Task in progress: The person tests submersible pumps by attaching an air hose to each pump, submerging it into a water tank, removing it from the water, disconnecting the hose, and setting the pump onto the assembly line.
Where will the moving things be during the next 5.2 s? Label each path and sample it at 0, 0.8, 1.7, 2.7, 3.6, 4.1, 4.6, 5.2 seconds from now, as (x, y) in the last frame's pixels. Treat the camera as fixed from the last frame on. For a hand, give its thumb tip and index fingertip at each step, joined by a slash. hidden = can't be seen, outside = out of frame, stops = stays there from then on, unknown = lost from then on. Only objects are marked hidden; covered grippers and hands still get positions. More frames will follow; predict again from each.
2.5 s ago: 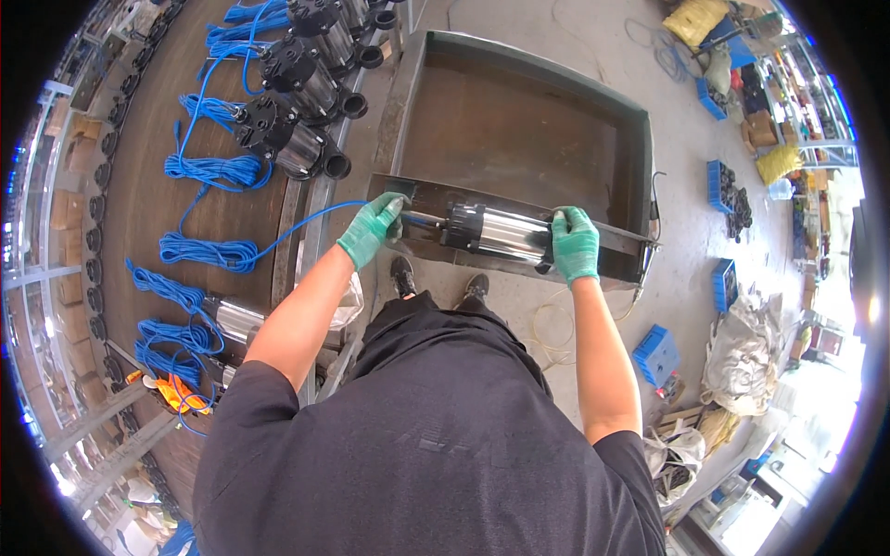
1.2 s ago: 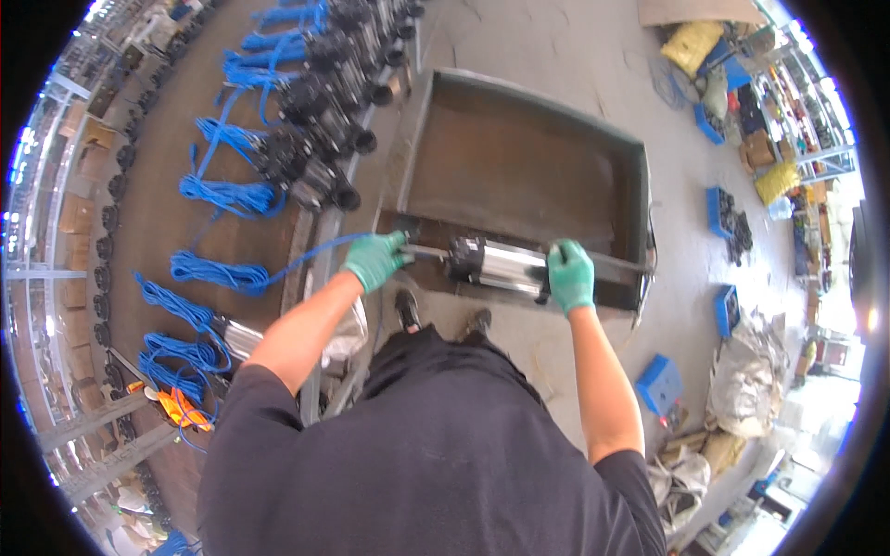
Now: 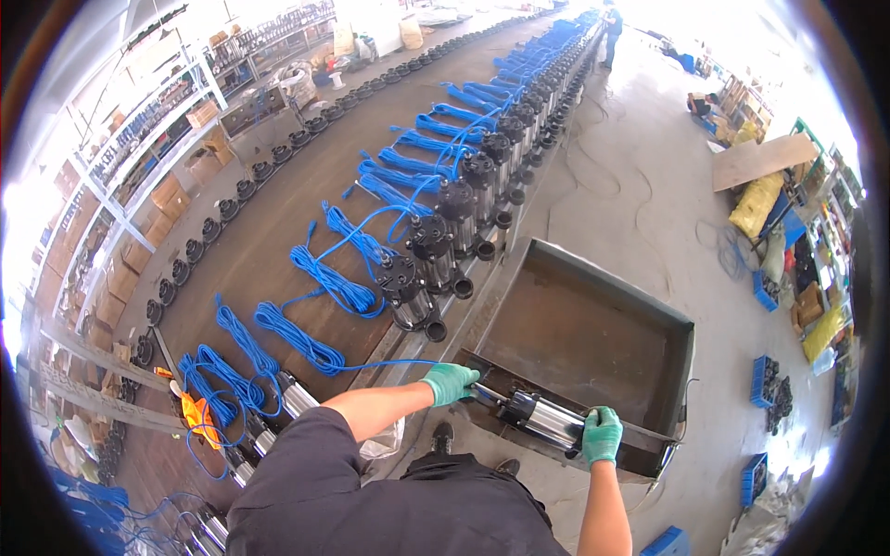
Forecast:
steel and black submersible pump: (548, 420) (545, 422) (530, 412) (530, 414) (535, 419) (543, 430) stops
air hose with metal nozzle: (663, 463) (663, 463) (663, 463) (660, 465) (462, 404) (440, 401) stops
left hand: (476, 395)/(470, 380) (482, 384)/(471, 374) (462, 384)/(466, 371) (439, 386)/(438, 357) (440, 361)/(449, 366) (451, 358)/(454, 373) stops
right hand: (594, 412)/(594, 412) (594, 411)/(594, 412) (584, 408)/(585, 409) (654, 473)/(661, 479) (549, 429)/(560, 416) (589, 415)/(589, 412) (590, 416)/(589, 414) unknown

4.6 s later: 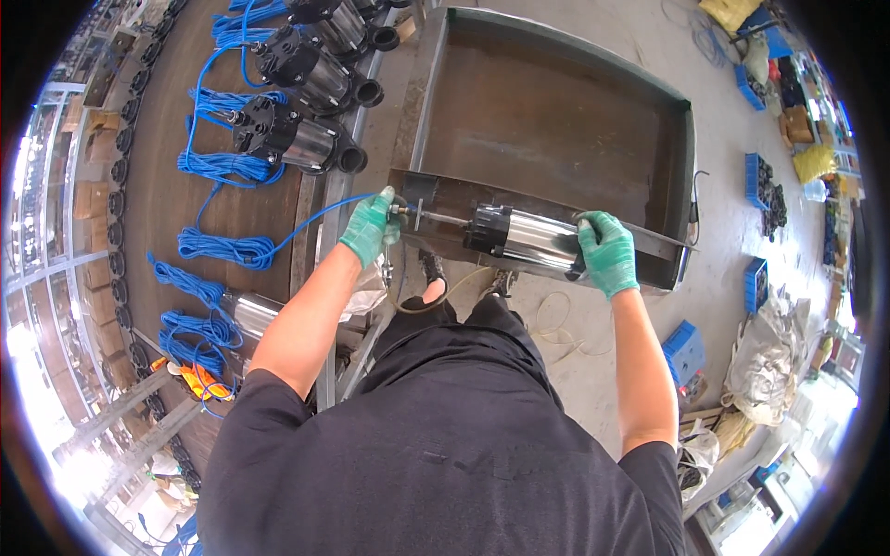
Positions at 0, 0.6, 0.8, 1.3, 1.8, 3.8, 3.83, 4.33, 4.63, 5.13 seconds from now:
steel and black submersible pump: (531, 239) (532, 240) (532, 240) (531, 240) (530, 243) (529, 237) (530, 236) (601, 164) (570, 157) (536, 152)
coiled blue power cable: (225, 247) (225, 247) (225, 247) (225, 247) (225, 247) (226, 248) (227, 247) (289, 232) (317, 219) (322, 216)
air hose with metal nozzle: (387, 245) (386, 246) (386, 246) (385, 247) (386, 252) (680, 270) stops
metal air fitting tube with T-handle: (437, 217) (437, 217) (437, 218) (438, 217) (435, 220) (431, 214) (431, 214) (518, 119) (504, 142) (472, 141)
left hand: (391, 186)/(398, 203) (390, 186)/(401, 203) (390, 186)/(400, 202) (398, 188)/(402, 204) (398, 188)/(403, 203) (355, 230)/(344, 227) (350, 237)/(339, 233) (438, 192)/(423, 193) (466, 160)/(445, 164) (457, 157)/(442, 165)

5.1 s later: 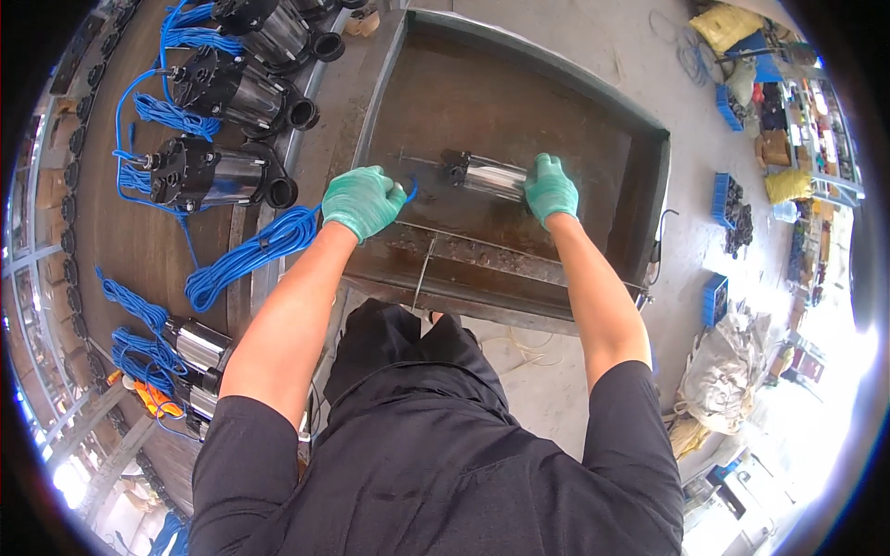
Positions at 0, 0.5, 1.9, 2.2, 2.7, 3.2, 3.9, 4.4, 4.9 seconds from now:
coiled blue power cable: (252, 254) (253, 252) (246, 252) (244, 251) (241, 253) (240, 250) (245, 236) stops
left hand: (398, 186)/(382, 193) (394, 180)/(378, 190) (383, 178)/(364, 187) (382, 176)/(363, 187) (382, 177)/(362, 188) (381, 176)/(362, 186) (378, 173)/(377, 160) (504, 183)/(495, 175) (503, 183)/(495, 177)
right hand: (532, 178)/(540, 162) (567, 200)/(572, 189) (612, 235)/(612, 245) (611, 235)/(610, 245) (611, 236)/(611, 246) (611, 235)/(610, 244) (610, 233)/(608, 244) (609, 231)/(604, 242) (609, 230)/(601, 237)

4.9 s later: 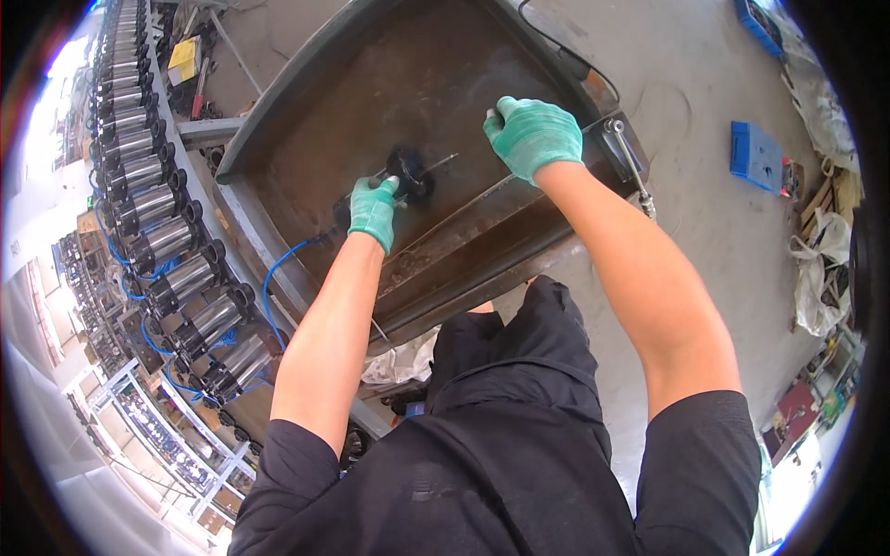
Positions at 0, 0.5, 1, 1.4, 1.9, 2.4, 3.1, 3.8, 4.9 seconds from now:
steel and black submersible pump: (389, 185) (388, 196) (389, 194) (369, 199) (311, 305) (400, 305) (402, 310) (415, 297) (416, 294)
metal air fitting tube with T-handle: (329, 237) (329, 237) (329, 237) (329, 237) (329, 237) (329, 237) (329, 237) (372, 308) (350, 336)
slim metal shaft sleeve: (442, 163) (438, 184) (437, 183) (411, 194) (398, 273) (499, 256) hidden hidden hidden
left hand: (397, 176)/(387, 179) (382, 198)/(370, 198) (382, 195)/(372, 198) (346, 213)/(335, 225) (342, 305)/(326, 325) (465, 302)/(446, 307) (389, 364)/(383, 356) (341, 313)/(352, 322) (335, 344)/(336, 323)
right hand: (497, 112)/(510, 120) (499, 114)/(511, 121) (500, 113)/(512, 122) (496, 112)/(515, 117) (415, 273)/(413, 246) (498, 256)/(492, 256) (416, 276)/(421, 254) (441, 262)/(428, 257) (442, 258)/(433, 253)

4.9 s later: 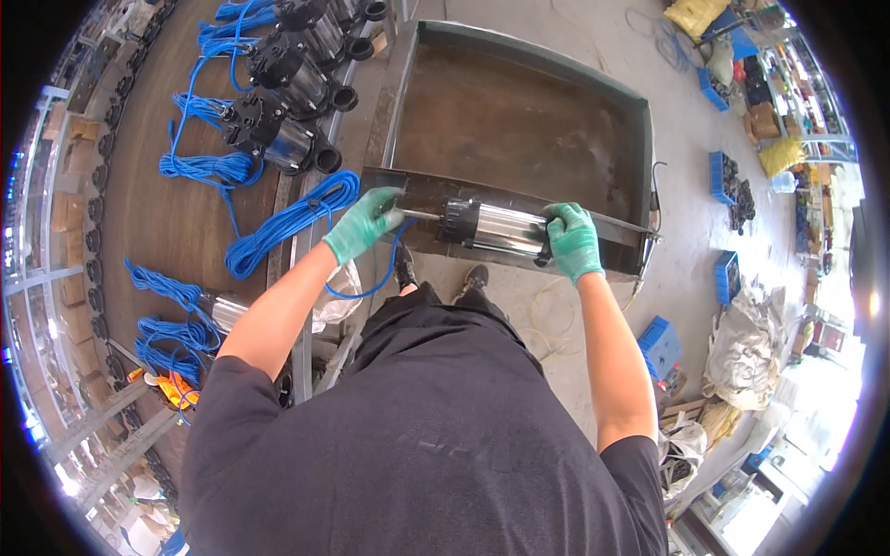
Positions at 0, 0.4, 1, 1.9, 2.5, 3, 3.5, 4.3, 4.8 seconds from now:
steel and black submersible pump: (501, 229) (500, 230) (495, 229) (482, 224) (471, 222) stops
metal air fitting tube with T-handle: (417, 214) (415, 213) (398, 207) (391, 186) stops
left hand: (401, 208)/(404, 196) (393, 199)/(394, 204) (371, 187)/(371, 206) (453, 243)/(430, 205) (454, 246)/(428, 205) (448, 250)/(434, 198) (448, 251)/(432, 198) (448, 253)/(429, 195) (436, 244)/(415, 195)
right hand: (557, 220)/(549, 213) (556, 220)/(549, 213) (553, 220)/(546, 212) (562, 251)/(563, 260) (565, 246)/(558, 243) (570, 243)/(561, 235) (563, 267)/(560, 260) (573, 236)/(560, 238) (559, 260)/(549, 244)

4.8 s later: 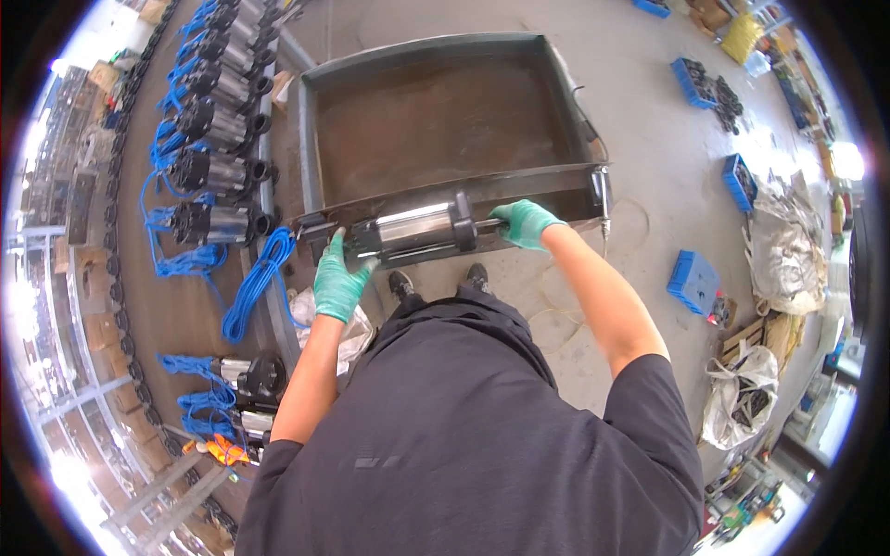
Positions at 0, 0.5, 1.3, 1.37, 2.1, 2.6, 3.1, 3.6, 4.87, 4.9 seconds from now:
steel and black submersible pump: (413, 229) (412, 230) (483, 213) (487, 210) (499, 208) (474, 214) (478, 214) (434, 216) (446, 208) (438, 211)
coiled blue power cable: (257, 282) (257, 282) (257, 282) (257, 282) (257, 282) (257, 282) (257, 282) (257, 282) (188, 365) (178, 376)
slim metal shaft sleeve: (491, 224) (550, 196) hidden hidden hidden hidden hidden hidden hidden hidden
left hand: (375, 262)/(342, 227) (341, 274)/(345, 276) (409, 231)/(408, 234) (413, 224)/(412, 226) (422, 200)/(422, 212) (404, 199)/(409, 200) (402, 202)/(407, 206) (306, 243)/(320, 253) (224, 347)/(224, 336) (214, 357)/(212, 346)
right hand: (503, 234)/(491, 222) (562, 206)/(559, 200) (603, 204)/(608, 202) (602, 205)/(609, 202) (534, 209)/(538, 196) (513, 209)/(513, 200) (515, 210)/(516, 201) (491, 193)/(483, 180) (462, 216)/(447, 205) (453, 219)/(438, 210)

